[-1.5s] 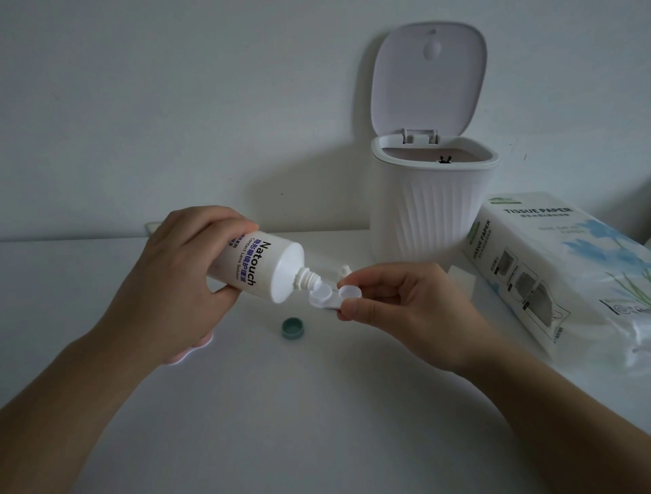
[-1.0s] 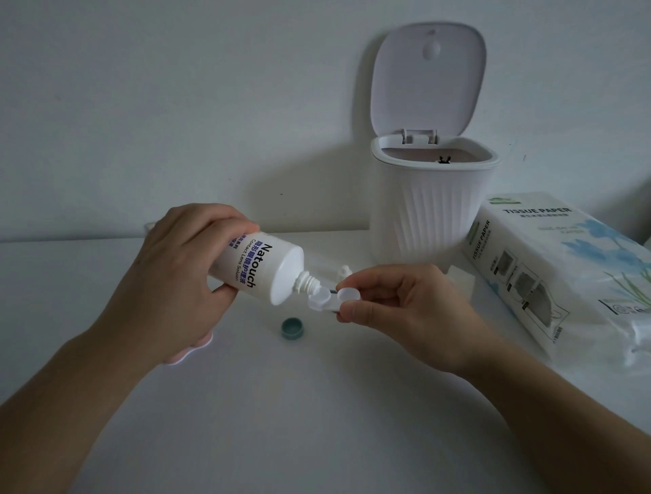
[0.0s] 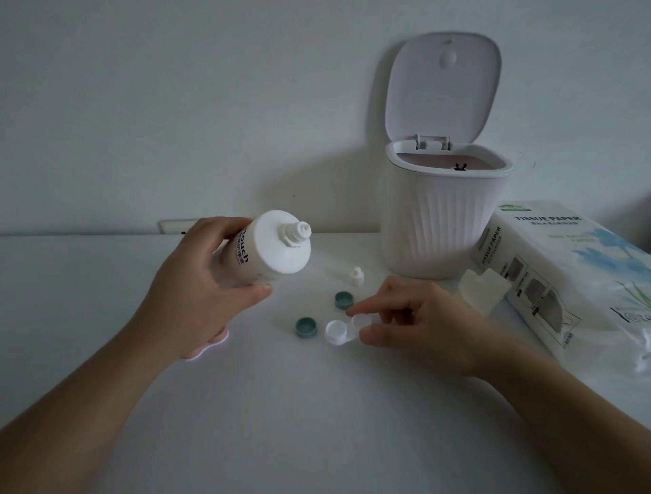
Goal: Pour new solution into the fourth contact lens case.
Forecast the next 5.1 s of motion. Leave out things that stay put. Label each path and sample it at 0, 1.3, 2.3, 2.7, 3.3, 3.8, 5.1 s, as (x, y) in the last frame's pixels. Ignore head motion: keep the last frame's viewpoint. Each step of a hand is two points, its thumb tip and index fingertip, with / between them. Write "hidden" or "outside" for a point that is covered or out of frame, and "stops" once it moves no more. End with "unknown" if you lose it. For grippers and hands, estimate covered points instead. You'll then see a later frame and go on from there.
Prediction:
white contact lens solution bottle: (259, 252) (258, 253) (273, 279) stops
white contact lens case base: (348, 329) (336, 344) (352, 313) (350, 318) stops
left hand: (275, 282)/(263, 228) (275, 284)/(258, 228) (256, 301)/(270, 249) (255, 301)/(275, 253) (255, 297)/(276, 250) (252, 296)/(274, 252) (249, 295)/(273, 249)
right hand: (359, 336)/(348, 312) (343, 361)/(343, 335) (365, 325)/(358, 314) (361, 328)/(360, 322) stops

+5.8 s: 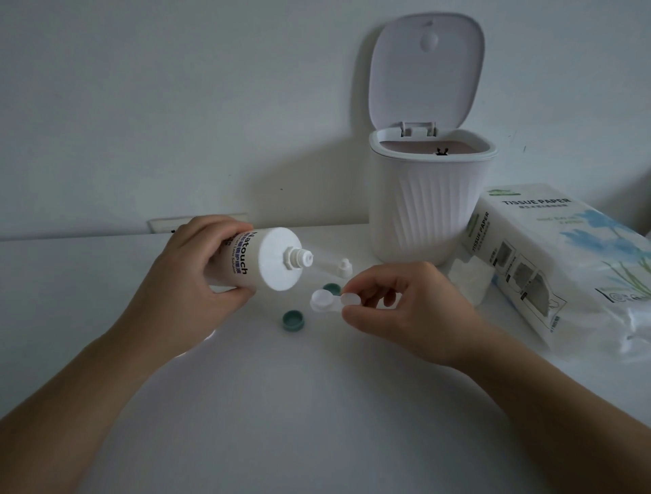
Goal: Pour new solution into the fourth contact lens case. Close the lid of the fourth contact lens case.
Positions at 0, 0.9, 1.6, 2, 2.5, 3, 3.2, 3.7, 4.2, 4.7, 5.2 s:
white contact lens solution bottle: (252, 259) (259, 272) (260, 274) (260, 271) (258, 260) (235, 244) (234, 244) (219, 230) stops
white contact lens case base: (336, 301) (335, 305) (335, 308) (336, 306) (336, 301) (334, 303) (335, 301) (337, 298) (325, 303) (313, 308) (313, 315)
left hand: (249, 292)/(251, 235) (238, 293)/(257, 241) (235, 289)/(256, 243) (235, 289)/(257, 241) (253, 291)/(254, 233) (256, 256)/(230, 220) (258, 253)/(236, 225) (237, 238)/(188, 189) (323, 326)/(320, 293) (309, 323)/(309, 302) (309, 327)/(307, 307)
right hand: (347, 310)/(343, 305) (346, 312)/(342, 307) (346, 314)/(344, 311) (346, 314)/(345, 307) (346, 309)/(345, 303) (346, 309)/(337, 299) (346, 309)/(337, 293) (351, 303)/(334, 285) (337, 312)/(329, 294) (336, 299)/(337, 284) (321, 291)/(331, 286)

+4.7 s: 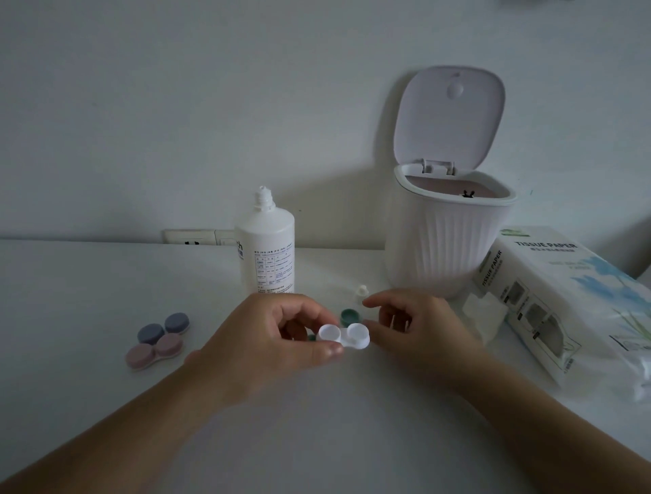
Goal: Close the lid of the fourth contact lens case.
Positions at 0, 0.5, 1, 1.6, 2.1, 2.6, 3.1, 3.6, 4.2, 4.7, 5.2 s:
white contact lens case base: (344, 336) (342, 343) (338, 338) (337, 332) (338, 333) (338, 327) (337, 324) (337, 325) (336, 324) (336, 324) (352, 313)
teal lens case lid: (350, 317) (353, 314) (371, 303) (350, 331) (352, 331) (352, 324) (351, 321) (351, 322) (350, 322) (350, 322) (366, 310)
left hand: (340, 352)/(338, 330) (338, 355)/(336, 334) (337, 350)/(335, 332) (337, 344)/(336, 321) (342, 346)/(337, 326) (335, 340)/(335, 321) (332, 336)/(333, 316) (335, 335)/(337, 313) (335, 336)/(336, 313) (339, 347)/(333, 318) (339, 353)/(332, 309)
right hand: (360, 327)/(359, 311) (341, 316)/(350, 312) (369, 305)/(367, 291) (361, 347)/(335, 314) (353, 346)/(335, 322) (361, 336)/(338, 299) (353, 333)/(337, 303) (347, 337)/(350, 312) (350, 337)/(337, 299) (347, 334)/(336, 314) (364, 318)/(352, 301)

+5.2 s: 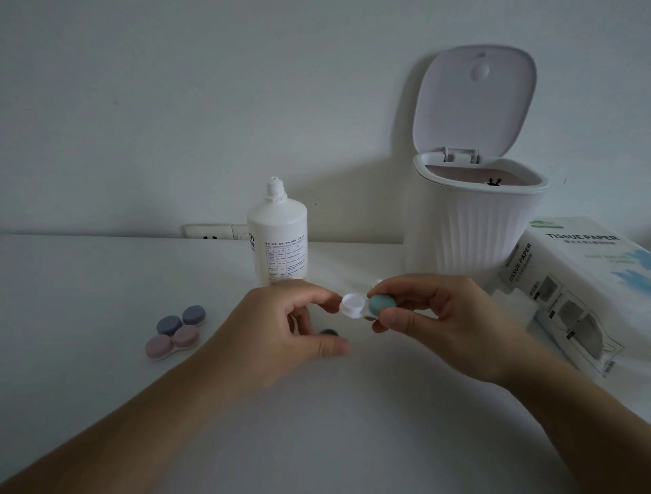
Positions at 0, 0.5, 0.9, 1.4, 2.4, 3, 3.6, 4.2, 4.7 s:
white contact lens case base: (367, 308) (368, 312) (364, 317) (358, 316) (358, 318) stops
teal lens case lid: (381, 305) (382, 308) (378, 314) (374, 312) stops
teal lens case lid: (329, 335) (328, 338) (324, 288) (340, 303) (343, 312) (343, 311) (343, 313) (341, 319) (345, 320)
left hand: (354, 349)/(346, 303) (337, 347)/(345, 330) (332, 300)/(331, 285) (347, 316)/(348, 291) (347, 334)/(355, 283) (346, 330)/(347, 276) (340, 332)/(356, 285) (357, 336)/(338, 323) (357, 341)/(350, 301)
right hand: (379, 313)/(367, 295) (381, 317)/(368, 300) (374, 320)/(364, 310) (374, 319)/(358, 307) (372, 322)/(356, 308) (370, 321)/(356, 309) (369, 323)/(354, 308) (366, 328)/(352, 312) (372, 323)/(355, 305)

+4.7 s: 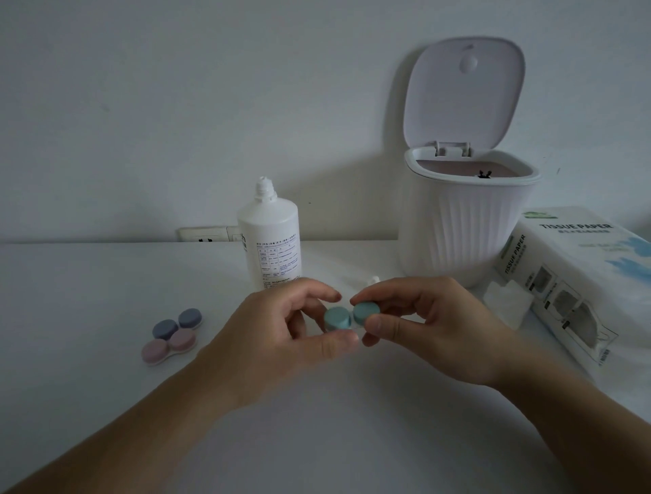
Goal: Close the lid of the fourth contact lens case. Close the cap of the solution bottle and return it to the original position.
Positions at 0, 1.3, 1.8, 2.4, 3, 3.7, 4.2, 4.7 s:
white contact lens solution bottle: (271, 243) (271, 243) (271, 243) (261, 255) (277, 250) (299, 273) (303, 278) (319, 296)
white contact lens case base: (352, 320) (344, 332) (327, 361) stops
teal lens case lid: (366, 313) (357, 325) (340, 361) stops
teal lens case lid: (338, 318) (329, 328) (314, 353) stops
small white bottle cap: (374, 281) (374, 281) (378, 287) (356, 273) (316, 168) (355, 212) (362, 220) (390, 252)
left hand: (350, 338)/(344, 299) (348, 340)/(332, 333) (330, 369)/(311, 348) (281, 268)/(244, 216) (294, 288)/(273, 218) (303, 316)/(303, 229) (307, 322)/(311, 237) (330, 347)/(329, 252)
right hand: (365, 320)/(349, 302) (357, 334)/(345, 320) (377, 288)/(380, 284) (350, 276)/(361, 279) (319, 180)/(310, 171) (343, 159)/(382, 206) (346, 219)/(375, 228) (358, 233)/(414, 267)

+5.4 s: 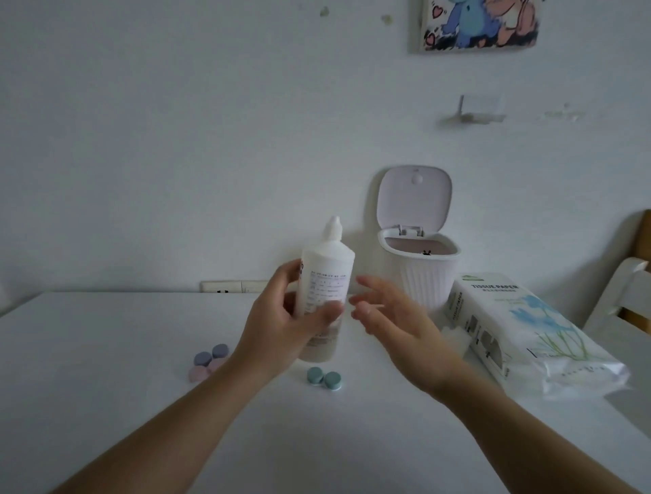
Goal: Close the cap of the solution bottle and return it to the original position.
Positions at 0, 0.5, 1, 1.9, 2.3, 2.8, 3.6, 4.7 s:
white contact lens solution bottle: (323, 295) (417, 376) (430, 378) hidden hidden hidden hidden hidden
small white bottle cap: (334, 227) (395, 292) (401, 305) hidden hidden hidden hidden hidden
left hand: (343, 305)/(317, 262) (346, 385)/(346, 345) (320, 335)/(325, 338) outside unknown
right hand: (355, 308)/(350, 281) (414, 414)/(405, 348) (429, 381)/(414, 346) unknown

